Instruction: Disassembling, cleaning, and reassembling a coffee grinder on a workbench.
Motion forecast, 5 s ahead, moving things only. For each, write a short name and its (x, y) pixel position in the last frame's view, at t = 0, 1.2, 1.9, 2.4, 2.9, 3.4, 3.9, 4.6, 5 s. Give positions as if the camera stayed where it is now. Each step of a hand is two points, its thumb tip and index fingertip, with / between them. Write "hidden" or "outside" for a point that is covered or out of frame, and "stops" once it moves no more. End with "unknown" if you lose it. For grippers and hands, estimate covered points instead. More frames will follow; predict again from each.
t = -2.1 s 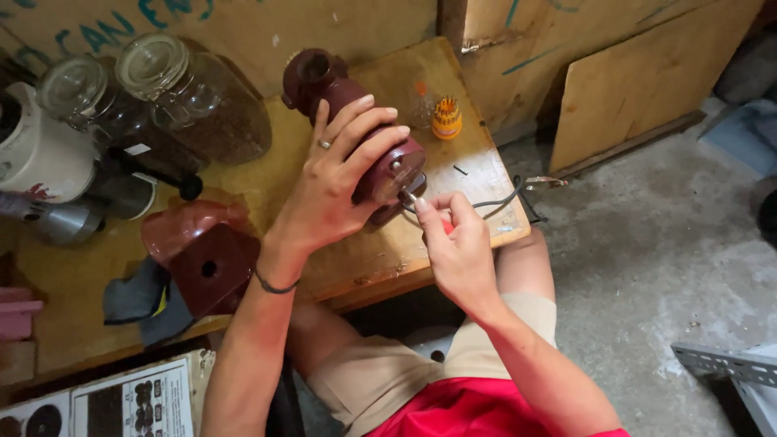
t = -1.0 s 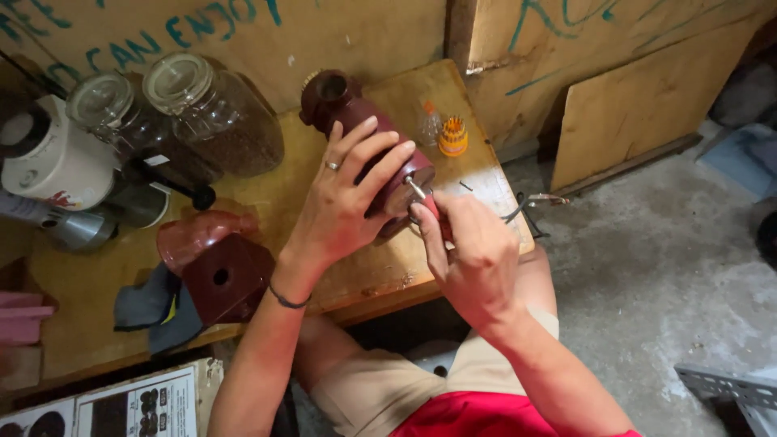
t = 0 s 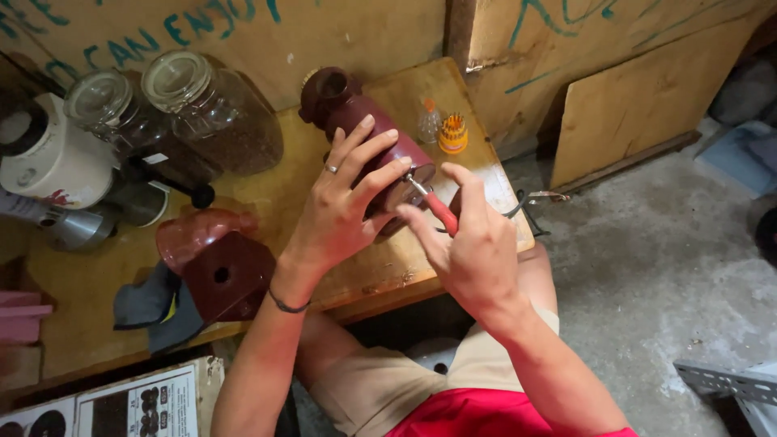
red-handled screwdriver: (438, 208) (434, 201) (436, 199) (429, 193) (445, 222) (438, 223) (431, 218) (430, 211) (426, 209)
left hand: (407, 199)/(405, 165) (407, 199)/(407, 162) (419, 182)/(415, 144) (417, 181)/(417, 145) (416, 181)/(414, 145) (414, 179)/(416, 143) (420, 187)/(417, 147) (421, 192)/(415, 145) (420, 194)/(416, 145)
right hand: (400, 212)/(447, 169) (409, 200)/(442, 162) (424, 200)/(438, 200) (432, 197)/(432, 221) (443, 229)/(440, 219) (435, 227)/(434, 220) (426, 224)/(437, 226) (423, 217)/(439, 226) (430, 208)/(432, 235)

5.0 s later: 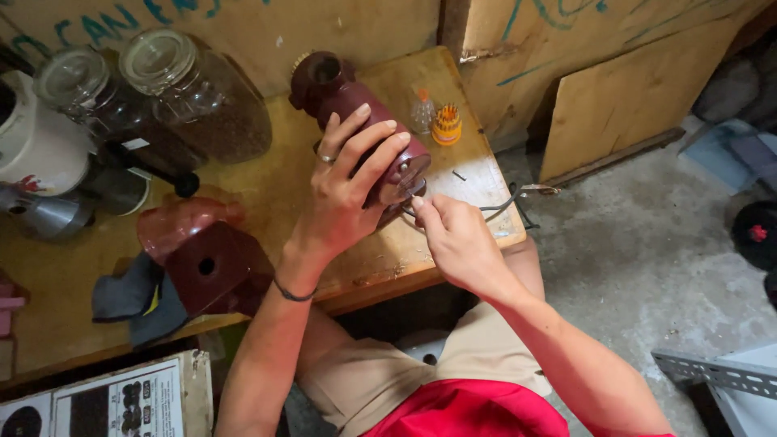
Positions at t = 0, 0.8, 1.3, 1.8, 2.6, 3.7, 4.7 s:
red-handled screwdriver: (418, 202) hidden hidden (467, 163) (464, 165) (460, 173) (460, 173)
left hand: (412, 186)/(408, 136) (417, 186)/(408, 134) (415, 182)/(406, 132) (406, 170)/(406, 139) (386, 171)/(393, 138) (378, 191)/(350, 145) (381, 194)/(349, 148)
right hand: (421, 200)/(423, 228) (420, 196)/(420, 228) (430, 212)/(424, 219) (462, 165)/(463, 165) (449, 165)/(461, 161) (401, 186)/(411, 197) (407, 194)/(400, 207)

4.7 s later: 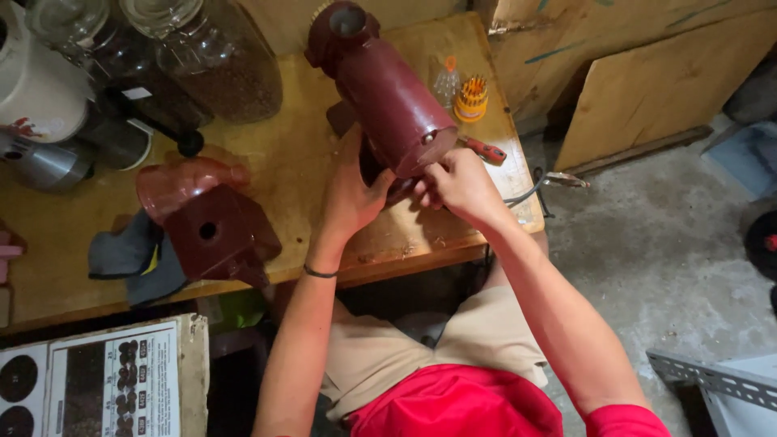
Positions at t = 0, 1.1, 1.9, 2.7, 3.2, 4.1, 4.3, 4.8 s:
left hand: (398, 167)/(368, 113) (402, 166)/(360, 118) (437, 161)/(371, 119) (412, 174)/(357, 118) (403, 171)/(358, 122) stops
right hand: (425, 169)/(416, 182) (428, 162)/(436, 155) (425, 163)/(426, 154) (421, 163)/(426, 142) (426, 173)/(429, 168) (421, 163)/(429, 170) (426, 168)/(411, 179) (421, 181)/(428, 184)

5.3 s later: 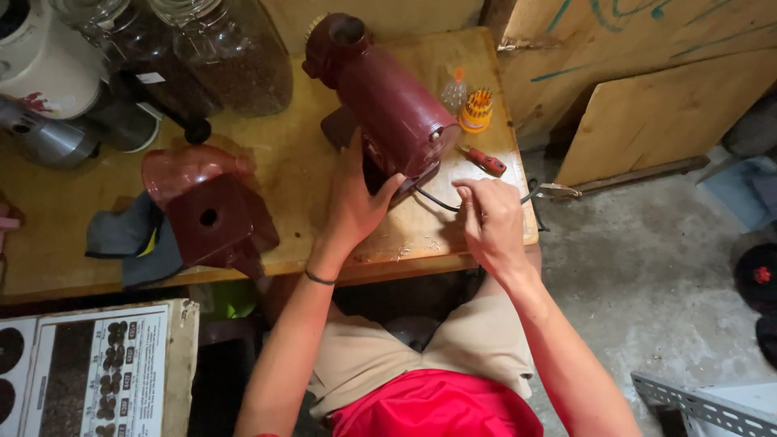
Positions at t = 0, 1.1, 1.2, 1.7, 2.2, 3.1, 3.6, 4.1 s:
black power cord with plug: (527, 198) (527, 198) (527, 198) (527, 198) (527, 198) (524, 199) (510, 199) (532, 204)
left hand: (405, 168)/(363, 122) (345, 185)/(352, 183) (339, 185)/(338, 192) (358, 175)/(338, 141) (399, 168)/(395, 134) (387, 169)/(396, 115) (393, 167)/(398, 119) (405, 169)/(401, 137)
right hand: (460, 186)/(453, 189) (462, 198)/(469, 195) (472, 195)/(474, 215) (437, 197)/(436, 185) (604, 211)/(594, 194) (612, 194)/(603, 195) (583, 233)/(598, 240) (565, 210)/(547, 225)

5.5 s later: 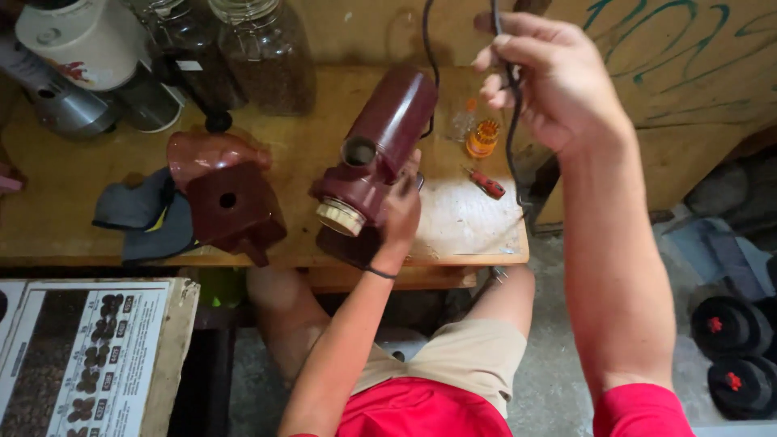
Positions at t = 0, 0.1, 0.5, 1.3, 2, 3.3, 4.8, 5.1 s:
maroon electric coffee grinder: (376, 146) (376, 144) (374, 144) (375, 120) (378, 137) stops
black power cord with plug: (512, 85) (487, 90) (445, 117) (426, 117) (446, 97) (497, 80) (452, 86) (452, 86)
left hand: (392, 184)/(414, 159) (400, 176)/(408, 151) (406, 171)/(366, 158) (373, 154)/(358, 135) (354, 182)/(349, 152) (335, 269)/(327, 257) (348, 261)/(357, 247) (221, 262)/(237, 276)
right hand: (494, 45)/(487, 38) (473, 60)/(461, 42) (439, 106)/(438, 108) (429, 126)/(423, 121) (448, 131)/(445, 106) (505, 90)/(497, 85) (336, 312)/(334, 304) (377, 258)/(377, 285)

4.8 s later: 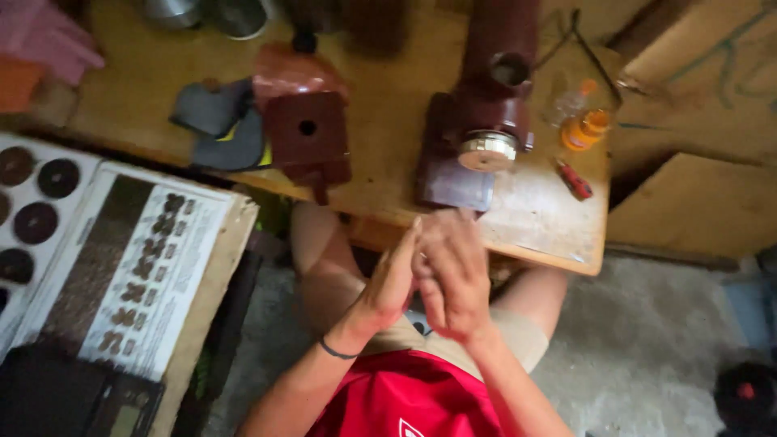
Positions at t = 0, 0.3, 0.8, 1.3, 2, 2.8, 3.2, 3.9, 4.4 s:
maroon electric coffee grinder: (492, 91) (492, 91) (492, 91) (492, 91) (492, 91) (492, 91) (492, 91) (484, 123) (496, 108)
gray and yellow cleaning cloth: (221, 123) (221, 123) (232, 114) (188, 155) (496, 192) (389, 223) (538, 187) (478, 225) (451, 224)
left hand: (427, 224)/(437, 212) (315, 191)/(326, 210) (206, 106)/(170, 76) (149, 180)/(118, 156) (420, 257)/(400, 230) (381, 269)/(385, 258) (399, 253)/(396, 240) (443, 209)/(427, 170) (445, 190)/(436, 158)
right hand: (420, 276)/(411, 266) (454, 230)/(446, 257) (351, 239)/(353, 204) (330, 237)/(325, 235) (501, 195)/(512, 172) (396, 267)/(399, 221) (552, 219)/(549, 181) (508, 256)/(495, 219) (471, 242)/(454, 214)

